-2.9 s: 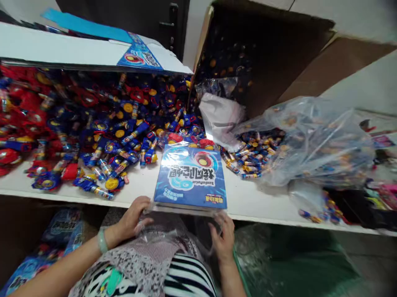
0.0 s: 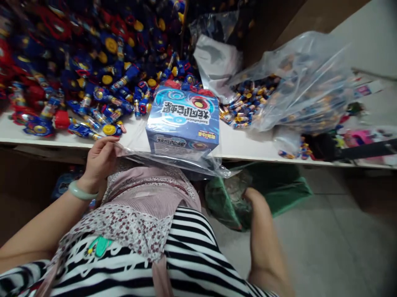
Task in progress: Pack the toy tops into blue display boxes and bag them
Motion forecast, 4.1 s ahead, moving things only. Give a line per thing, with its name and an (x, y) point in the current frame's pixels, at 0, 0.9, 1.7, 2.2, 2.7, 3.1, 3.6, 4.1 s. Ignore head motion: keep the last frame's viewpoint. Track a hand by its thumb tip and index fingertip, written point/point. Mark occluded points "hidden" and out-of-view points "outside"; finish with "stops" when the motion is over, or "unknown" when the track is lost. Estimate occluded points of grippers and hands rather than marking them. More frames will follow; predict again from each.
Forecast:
filled blue display box: (184, 120) (184, 120) (185, 119) (189, 114) (189, 111) (182, 107) (101, 122) outside
clear plastic wrapping bag: (177, 158) (179, 159) (186, 141) (190, 130) (191, 128) (184, 127) (117, 131) outside
left hand: (114, 143)/(117, 140) (130, 155)/(139, 144) (153, 130)/(152, 130) (161, 117)/(162, 116) unknown
right hand: (251, 167)/(253, 162) (222, 166)/(205, 162) (203, 147)/(201, 142) unknown

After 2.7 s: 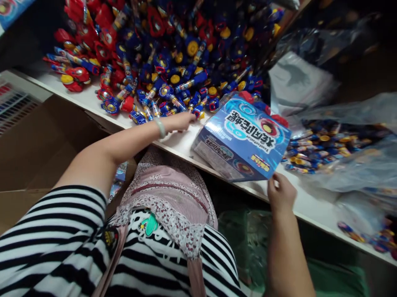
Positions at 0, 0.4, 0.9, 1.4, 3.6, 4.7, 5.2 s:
filled blue display box: (245, 136) (247, 136) (163, 131) (33, 124) hidden hidden hidden
clear plastic wrapping bag: (237, 153) (235, 153) (174, 139) (72, 114) hidden hidden hidden
blue and white folding display box: hidden hidden hidden hidden outside hidden (286, 187)
right hand: (267, 173)/(263, 171) (227, 180)/(220, 172) unknown

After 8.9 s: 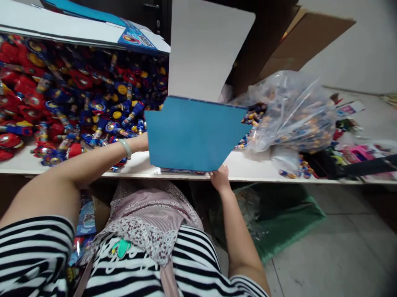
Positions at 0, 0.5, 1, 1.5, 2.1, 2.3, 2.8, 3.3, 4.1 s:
blue and white folding display box: (195, 128) (192, 127) (186, 123) (186, 121) (184, 132) (184, 136) (181, 140) (173, 138) (173, 138)
red toy top: hidden hidden hidden hidden hidden hidden hidden (68, 145) (85, 95)
left hand: (160, 136)/(158, 136) (150, 131)/(160, 131) (158, 128)/(161, 130) (163, 144)/(169, 135) (164, 146)/(160, 133) (168, 153)/(173, 143) (174, 150)/(177, 147) (47, 142)/(35, 143) unknown
right hand: (211, 168)/(211, 166) (231, 142)/(224, 134) (210, 131)/(208, 130) (212, 128)/(236, 101) (203, 119)/(206, 123) unknown

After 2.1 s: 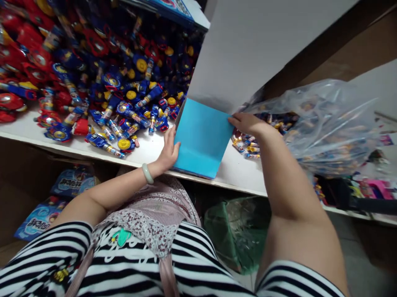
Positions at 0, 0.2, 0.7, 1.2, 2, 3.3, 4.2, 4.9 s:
blue and white folding display box: (205, 132) (202, 135) (197, 138) (189, 134) stops
red toy top: hidden hidden hidden (75, 121) (99, 66) (173, 115) (189, 108) (183, 111)
red toy top: hidden hidden hidden hidden hidden (171, 138) (160, 149) (196, 120)
left hand: (178, 142)/(177, 126) (179, 149)/(187, 138) (187, 147)/(190, 145) (52, 112)/(39, 111) unknown

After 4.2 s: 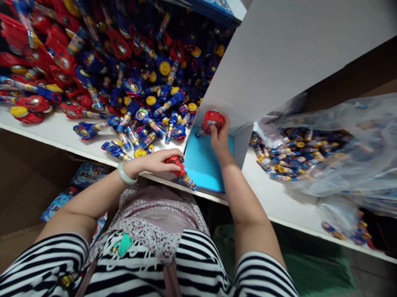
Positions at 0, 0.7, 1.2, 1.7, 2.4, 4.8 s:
red toy top: (177, 166) (221, 137) (217, 134) (207, 139) stops
red toy top: (71, 110) (71, 110) (62, 101) (43, 98) (213, 150) (201, 155)
red toy top: hidden hidden hidden hidden (65, 92) (247, 165)
left hand: (181, 168)/(182, 162) (159, 110)/(157, 97) (73, 107)/(63, 102) (46, 91)/(20, 85) (92, 83)/(79, 83) (140, 161)/(145, 144)
right hand: (209, 126)/(217, 111) (202, 146)/(221, 123) (203, 143)/(226, 128) (197, 146)/(213, 131) (202, 159)/(229, 144) (232, 173)/(250, 146)

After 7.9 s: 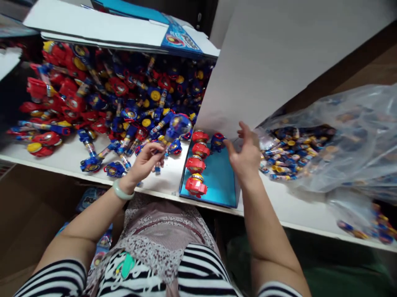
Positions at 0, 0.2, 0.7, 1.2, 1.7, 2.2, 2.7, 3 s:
blue toy top: (177, 126) (225, 127) (239, 141) (236, 142) (240, 141) (231, 145) (234, 145) (235, 145)
blue toy top: hidden (167, 117) (168, 115) (174, 108) (199, 115) (207, 119) (246, 149) (226, 156)
left hand: (162, 152)/(164, 148) (191, 154)/(196, 149) (160, 128)/(157, 124) (170, 129)/(166, 126) (186, 138)/(184, 134) (194, 140)/(191, 135) (182, 140)/(180, 134) (179, 153)/(179, 139)
right hand: (217, 141)/(231, 121) (220, 136)/(239, 110) (239, 148)/(242, 134) (239, 145)/(240, 133) (242, 146)/(242, 132) (236, 149)/(234, 138) (232, 156)/(248, 135) (217, 162)/(223, 146)

